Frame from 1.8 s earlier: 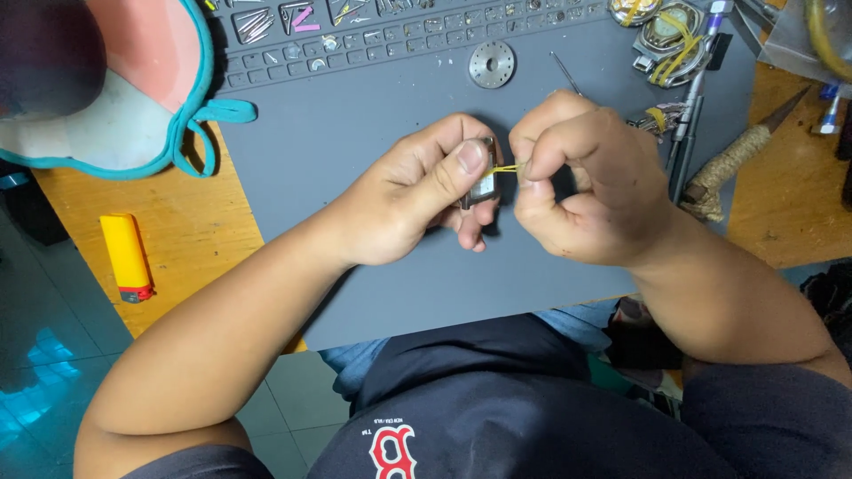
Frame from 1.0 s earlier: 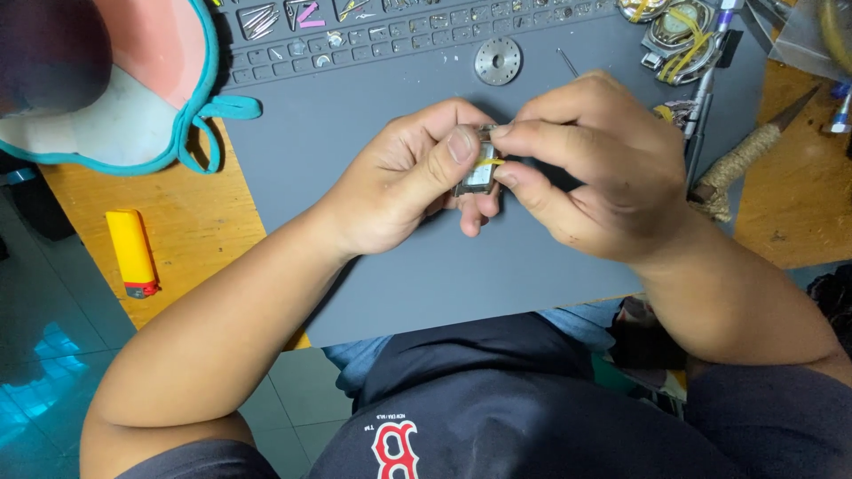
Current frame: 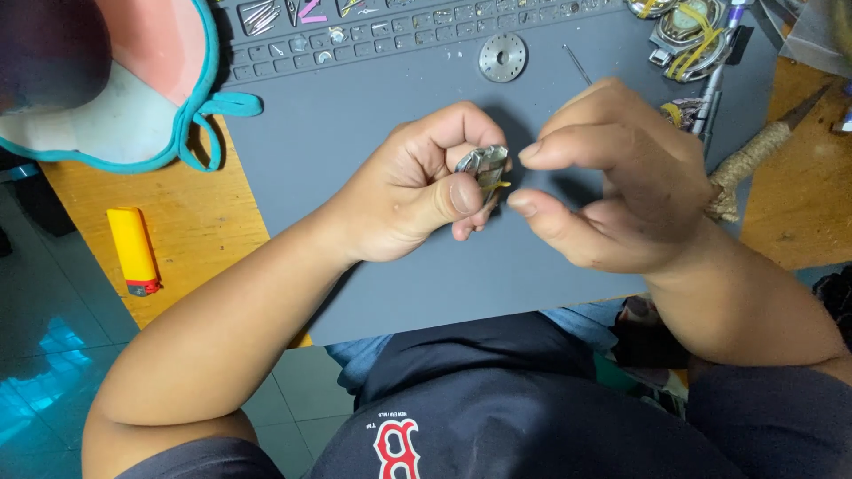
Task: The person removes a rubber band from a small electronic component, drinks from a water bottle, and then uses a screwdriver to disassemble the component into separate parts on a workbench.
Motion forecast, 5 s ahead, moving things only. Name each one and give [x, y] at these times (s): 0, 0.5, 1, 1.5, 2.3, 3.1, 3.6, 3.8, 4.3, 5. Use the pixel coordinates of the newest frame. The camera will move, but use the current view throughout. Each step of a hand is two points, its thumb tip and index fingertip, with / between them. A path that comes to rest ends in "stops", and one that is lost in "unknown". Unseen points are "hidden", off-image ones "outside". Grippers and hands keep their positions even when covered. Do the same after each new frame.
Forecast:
rectangular metal watch case: [485, 173] [483, 154] [504, 160] [483, 138] [489, 128] [495, 141] [488, 146] [485, 151] [489, 136] [478, 120]
yellow rubber band: [498, 186] [479, 166] [493, 170] [486, 141] [491, 129] [501, 145] [497, 142] [489, 150] [485, 132] [497, 137]
left hand: [477, 188]/[497, 171] [468, 185]/[523, 108] [507, 204]/[511, 130] [486, 160]/[480, 109] [494, 166]/[479, 112] [492, 172]/[491, 124] [473, 170]/[488, 131] [475, 166]/[492, 135] [482, 151]/[514, 107] [454, 130]/[495, 96]
right hand: [512, 186]/[533, 156] [506, 147]/[519, 144] [541, 150]/[549, 148] [504, 150]/[515, 137] [513, 133]/[514, 119] [522, 142]/[522, 143] [547, 123]/[544, 127] [545, 122]/[542, 126] [529, 144]/[530, 144] [534, 141]/[534, 147]

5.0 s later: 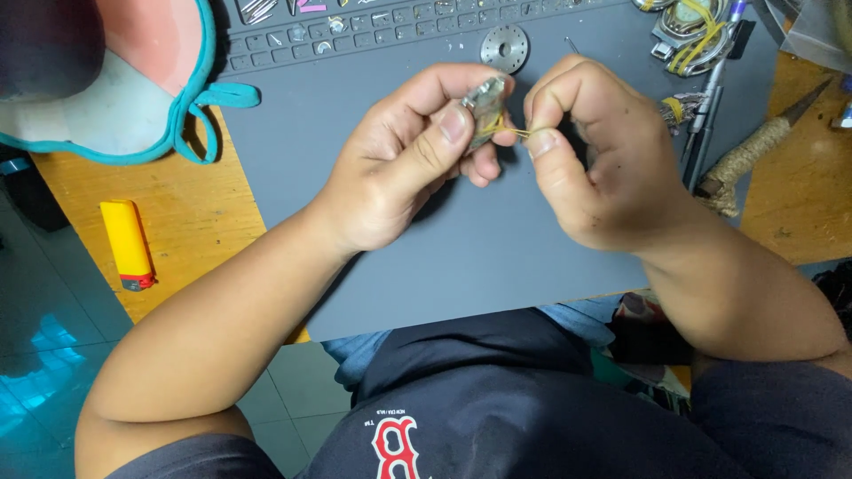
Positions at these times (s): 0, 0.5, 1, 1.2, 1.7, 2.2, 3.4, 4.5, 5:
rectangular metal watch case: [485, 112] [495, 119] [500, 130] [508, 141] [504, 150] [503, 171] [487, 145] [490, 135] [470, 171]
yellow rubber band: [503, 129] [495, 127] [503, 138] [512, 148] [512, 153] [509, 162] [497, 149] [491, 143] [494, 167]
left hand: [460, 121]/[501, 87] [468, 123]/[515, 96] [483, 143]/[514, 117] [494, 152]/[514, 134] [480, 138]/[525, 161] [495, 137]/[545, 144] [492, 168]/[517, 101] [504, 183]/[503, 79] [520, 184]/[465, 171]
right hand: [541, 134]/[540, 140] [512, 127]/[527, 103] [525, 126]/[525, 126] [530, 140]/[534, 133] [552, 136]/[559, 137] [551, 138]/[559, 133] [536, 141]/[539, 138] [519, 122]/[521, 129] [536, 154]/[537, 156]

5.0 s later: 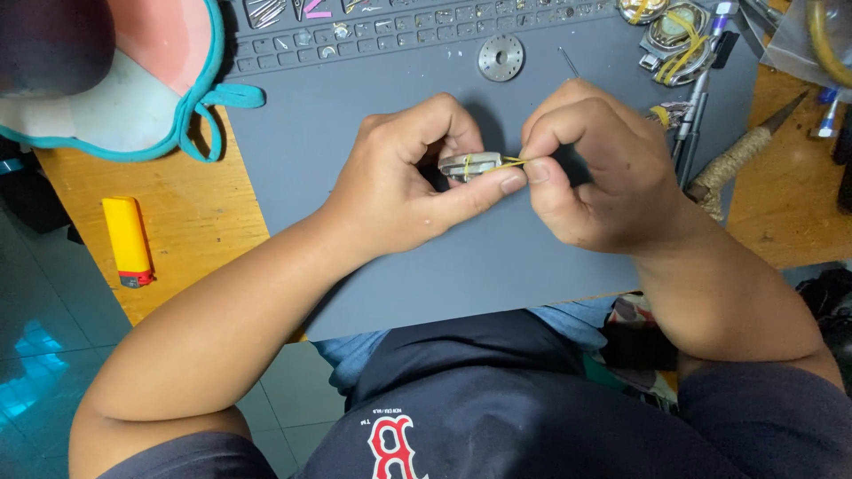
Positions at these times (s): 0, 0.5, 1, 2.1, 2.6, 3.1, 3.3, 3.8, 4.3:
rectangular metal watch case: [470, 165] [477, 106] [481, 107] [475, 103] [470, 110] [483, 133] [478, 132] [448, 137] [439, 104]
silver watch bezel frame: hidden [483, 101] [486, 105] [493, 107] [498, 111] [508, 136] [497, 125] [494, 113] [535, 98]
yellow rubber band: [493, 162] [494, 132] [511, 139] hidden hidden outside outside stops
left hand: [518, 178]/[465, 164] [459, 110]/[501, 65] [461, 103]/[495, 75] [471, 118]/[488, 85] [468, 125]/[486, 97] [477, 150]/[499, 130] [472, 136]/[479, 111] [459, 114]/[467, 114] [434, 115]/[464, 93]
right hand: [534, 150]/[535, 152] [550, 134]/[549, 134] [586, 143]/[586, 140] outside outside outside [586, 20]/outside [485, 155]/[471, 87] [541, 114]/[523, 75]

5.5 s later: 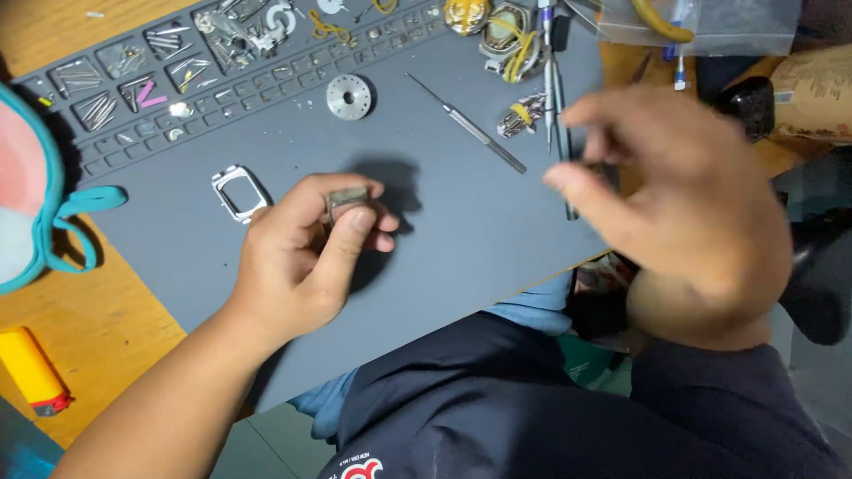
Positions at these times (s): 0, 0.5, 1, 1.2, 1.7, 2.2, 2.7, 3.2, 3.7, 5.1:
rectangular metal watch case: [347, 206] [349, 215] [325, 199] [282, 181] [270, 171] [281, 169] [283, 162] [283, 167] [313, 158] [336, 176]
black-handled screwdriver: [564, 153] [616, 82] [593, 138] [433, 171] [372, 169] [374, 170] [381, 166] [380, 173] [420, 144] hidden
rectangular metal case back: hidden hidden hidden hidden [285, 172] [297, 172] [296, 165] [296, 168] [330, 169] [346, 171]
left hand: [364, 215]/[376, 197] [366, 225]/[379, 205] [336, 210]/[358, 185] [293, 190]/[316, 169] [251, 170]/[307, 133] [246, 165]/[318, 132] [280, 173]/[320, 133] [274, 178]/[328, 145] [293, 174]/[333, 117] [286, 158]/[350, 117]
right hand: [553, 174]/[565, 122] [623, 113]/[633, 80] [595, 144]/[594, 83] [436, 180]/[390, 139] [391, 181]/[358, 155] [397, 181]/[366, 155] [408, 178]/[375, 152] [407, 178]/[371, 157] [382, 185]/[386, 145] [346, 190]/[311, 150]

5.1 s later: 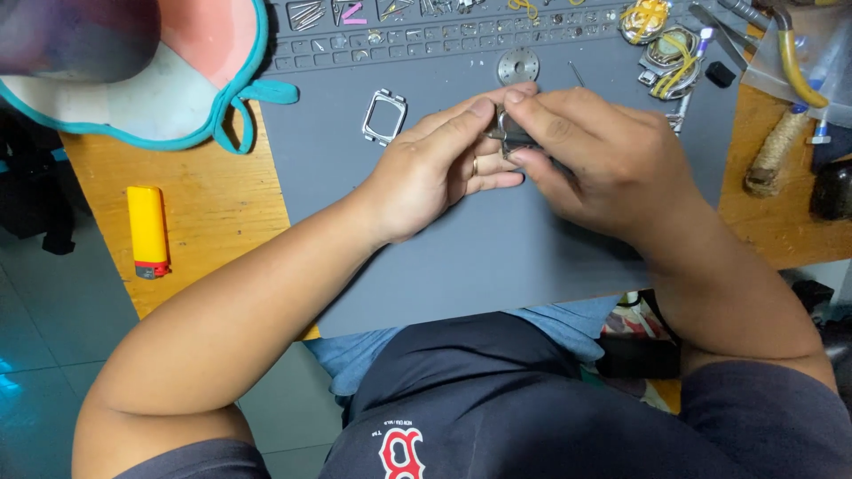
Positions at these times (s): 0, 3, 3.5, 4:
rectangular metal case back: [519, 132] [437, 47] stops
right hand: [524, 146]/[511, 103] [579, 77]/[573, 68] [573, 89]/[570, 75] [575, 88]/[577, 73]

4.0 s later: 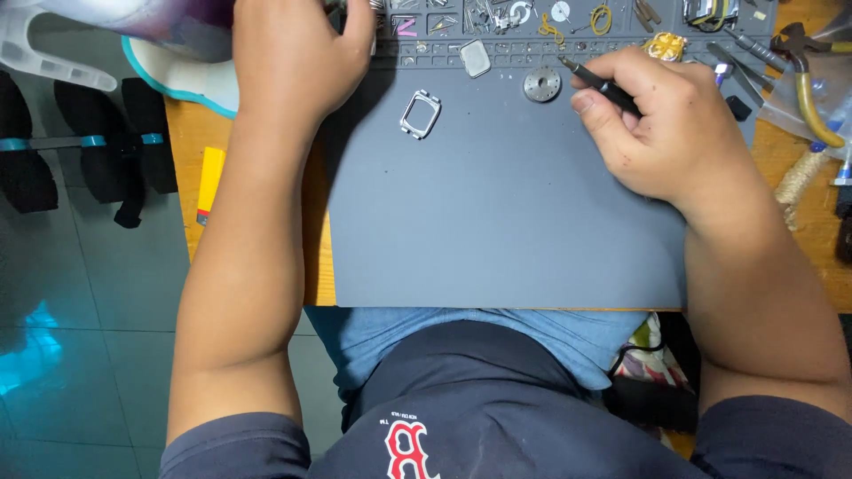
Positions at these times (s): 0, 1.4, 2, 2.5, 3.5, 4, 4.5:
rectangular metal watch case: hidden [348, 29] [424, 70] [486, 102] [438, 151] [425, 145] [425, 145]
black-handled screwdriver: [603, 87] [594, 87] [586, 95] [558, 90] [564, 103] [566, 105] [699, 57]
left hand: outside [364, 46]/[357, 48] [471, 173]/[461, 91] [487, 93]/[518, 78] [420, 147]/[453, 119] [373, 126]/[381, 93] [280, 79]/[268, 78]
right hand: [585, 95]/[589, 83] [568, 99]/[575, 81] [563, 106]/[569, 90] [578, 107]/[550, 76] [563, 115]/[549, 88] [564, 124]/[553, 92] [667, 52]/[672, 47]

